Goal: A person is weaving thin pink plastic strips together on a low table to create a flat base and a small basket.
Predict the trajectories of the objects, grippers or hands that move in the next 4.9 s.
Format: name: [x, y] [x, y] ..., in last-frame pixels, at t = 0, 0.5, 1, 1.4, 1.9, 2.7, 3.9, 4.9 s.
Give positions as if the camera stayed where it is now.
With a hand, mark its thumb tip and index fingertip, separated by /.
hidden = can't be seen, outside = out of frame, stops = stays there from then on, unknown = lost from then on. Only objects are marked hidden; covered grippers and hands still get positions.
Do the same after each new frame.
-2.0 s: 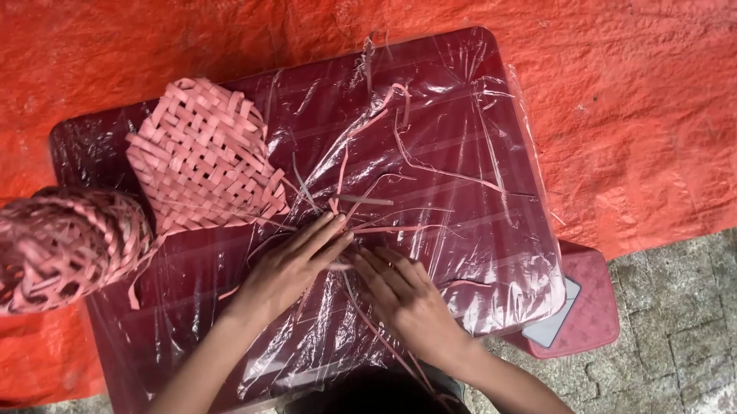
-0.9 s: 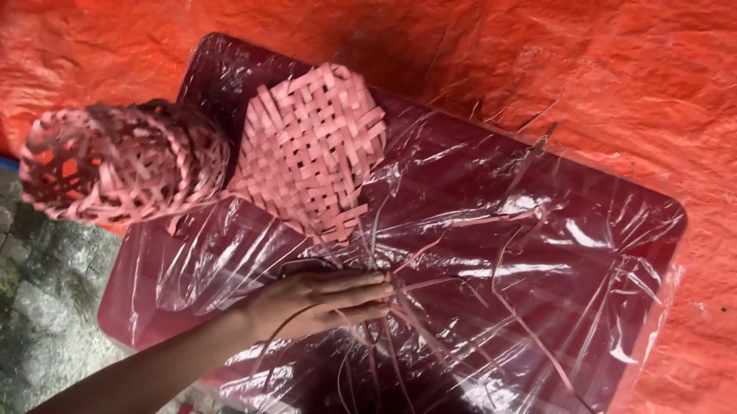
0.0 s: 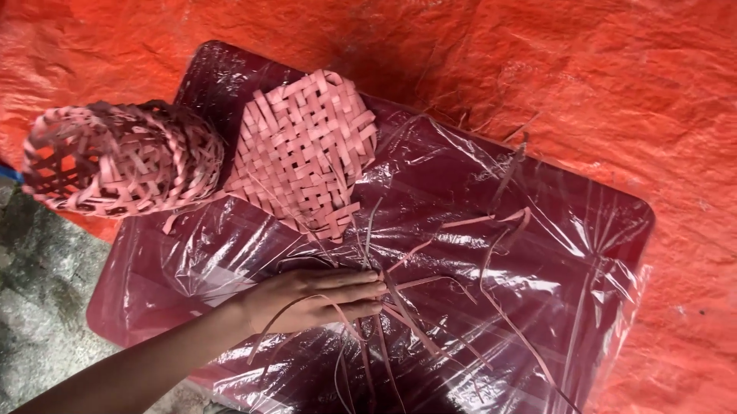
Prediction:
bunch of loose pink strips: hidden hidden outside [477, 251] stops
single thin pink strip: hidden hidden hidden hidden hidden [542, 250] [513, 318] [311, 276]
left hand: [321, 274]/[378, 304] [316, 272]/[370, 303] [291, 280]/[345, 302] [286, 288]/[335, 299] [283, 287]/[338, 295] [282, 284]/[338, 293] [288, 290]/[337, 302] [308, 308]/[330, 298]
right hand: [546, 317]/[552, 311] [613, 365]/[609, 359] outside [473, 350]/[472, 311] [469, 376]/[454, 319] [541, 248]/[540, 246] outside [326, 375]/[310, 352]

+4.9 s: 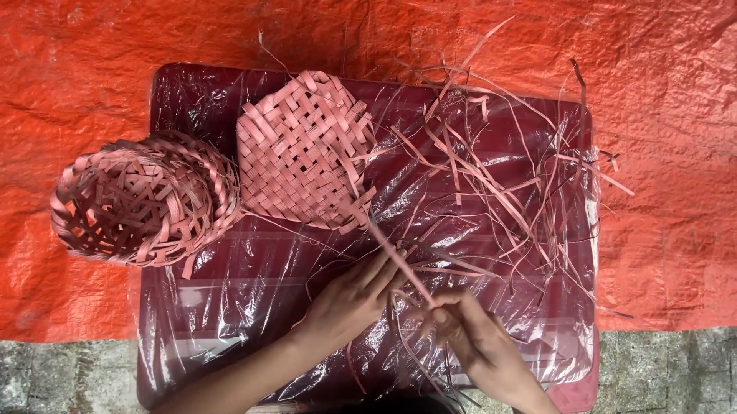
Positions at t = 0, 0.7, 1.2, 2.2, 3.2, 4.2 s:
single thin pink strip: [394, 255] [393, 258] [386, 277] [405, 267] [440, 257] [448, 258]
left hand: [383, 290]/[404, 271] [375, 292]/[405, 272] [373, 290]/[410, 270] [373, 299]/[422, 286] [366, 287]/[424, 285] [378, 291]/[426, 282]
right hand: [447, 326]/[428, 314] [447, 313]/[437, 296] [438, 332]/[427, 313] [445, 322]/[437, 304] [468, 282]/[448, 270] [431, 278]/[421, 256]

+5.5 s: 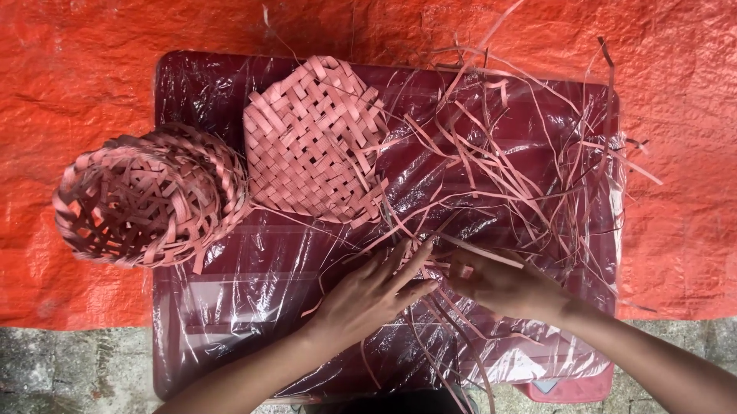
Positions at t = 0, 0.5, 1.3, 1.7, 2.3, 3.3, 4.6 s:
left hand: [373, 284]/[442, 279] [385, 293]/[440, 279] [382, 294]/[434, 282] [376, 295]/[439, 289] [384, 292]/[426, 286] [369, 285]/[429, 282] [365, 319]/[404, 315]
right hand: [451, 286]/[450, 291] [443, 295]/[454, 298] [434, 291]/[437, 289] [466, 292]/[435, 280] [430, 289]/[430, 298] [427, 281]/[423, 280] [422, 278]/[423, 276]

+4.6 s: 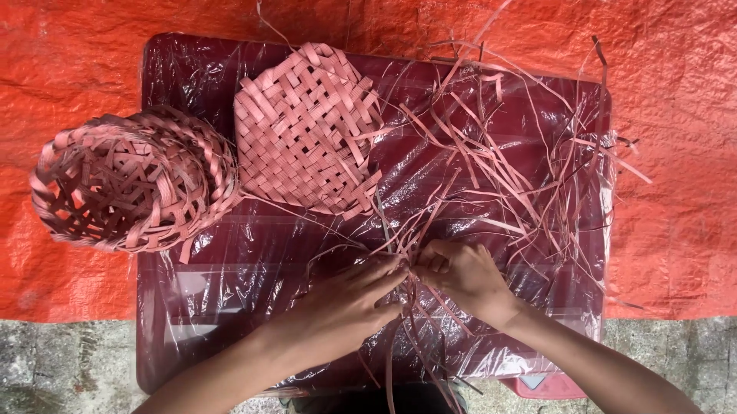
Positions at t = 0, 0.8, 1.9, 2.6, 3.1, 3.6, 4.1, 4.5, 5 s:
flat woven pink mat: [307, 130] [307, 130] [307, 130] [308, 128] [331, 120] [356, 167] [355, 151] stops
wider pink woven basket: [210, 164] [210, 164] [210, 164] [210, 164] [210, 164] [210, 164] [210, 164] [184, 242] [163, 174]
left hand: [357, 312]/[396, 309] [371, 244]/[413, 247] [366, 254]/[428, 251] [287, 212]/[318, 174] [332, 201]/[334, 197] [334, 228]/[360, 223] [181, 252]/outside [201, 229]/[102, 214] [184, 149]/[61, 141]

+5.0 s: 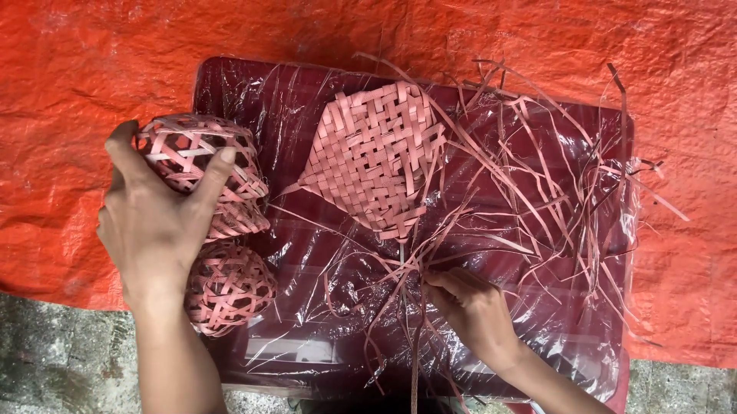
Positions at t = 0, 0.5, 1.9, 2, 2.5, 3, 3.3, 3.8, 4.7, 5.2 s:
small pink woven basket: [228, 290] [228, 290] [228, 290] [228, 290] [228, 290] [228, 290] [228, 290] [228, 290] [228, 290] [241, 246]
wider pink woven basket: [205, 173] [217, 205] [388, 113] [391, 132] [388, 129] [355, 129] [367, 135] [380, 132] [403, 134] [403, 134]
left hand: [225, 150]/[128, 139] [245, 233]/[151, 133] [395, 189]/[328, 67] [394, 186]/[356, 90] [385, 191]/[345, 85] [367, 131]/[314, 84] [407, 196]/[416, 101] [360, 135]/[375, 70] [328, 77]/[316, 90] [262, 269]/[216, 175]

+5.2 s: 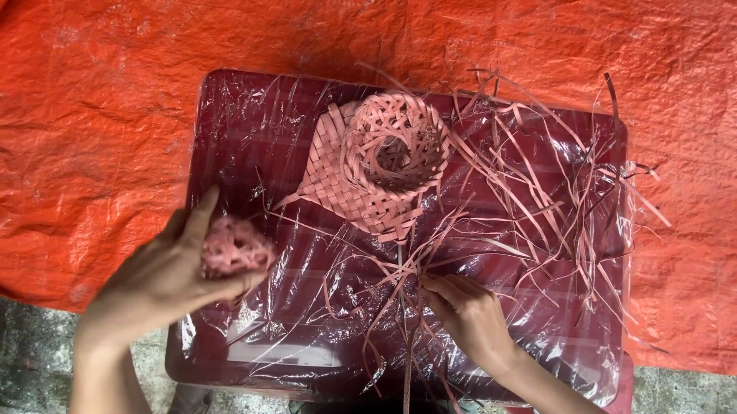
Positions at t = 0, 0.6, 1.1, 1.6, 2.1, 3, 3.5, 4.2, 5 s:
flat woven pink mat: [351, 184] [360, 194] [316, 191] [240, 184] [258, 175] stops
small pink woven basket: [236, 253] [291, 146] [235, 149] [134, 148] [81, 129] [148, 143] [254, 121] [206, 112] [206, 112]
wider pink woven basket: [396, 143] [396, 143] [350, 137] [242, 126] [262, 133] stops
left hand: [258, 276]/[214, 185] [267, 113]/[283, 124] [203, 121]/[235, 129] [89, 122]/[128, 126] [34, 128]/[31, 94] [169, 176]/[47, 21] [285, 160]/[242, 84] [355, 301]/[376, 260] [374, 274]/[418, 263]

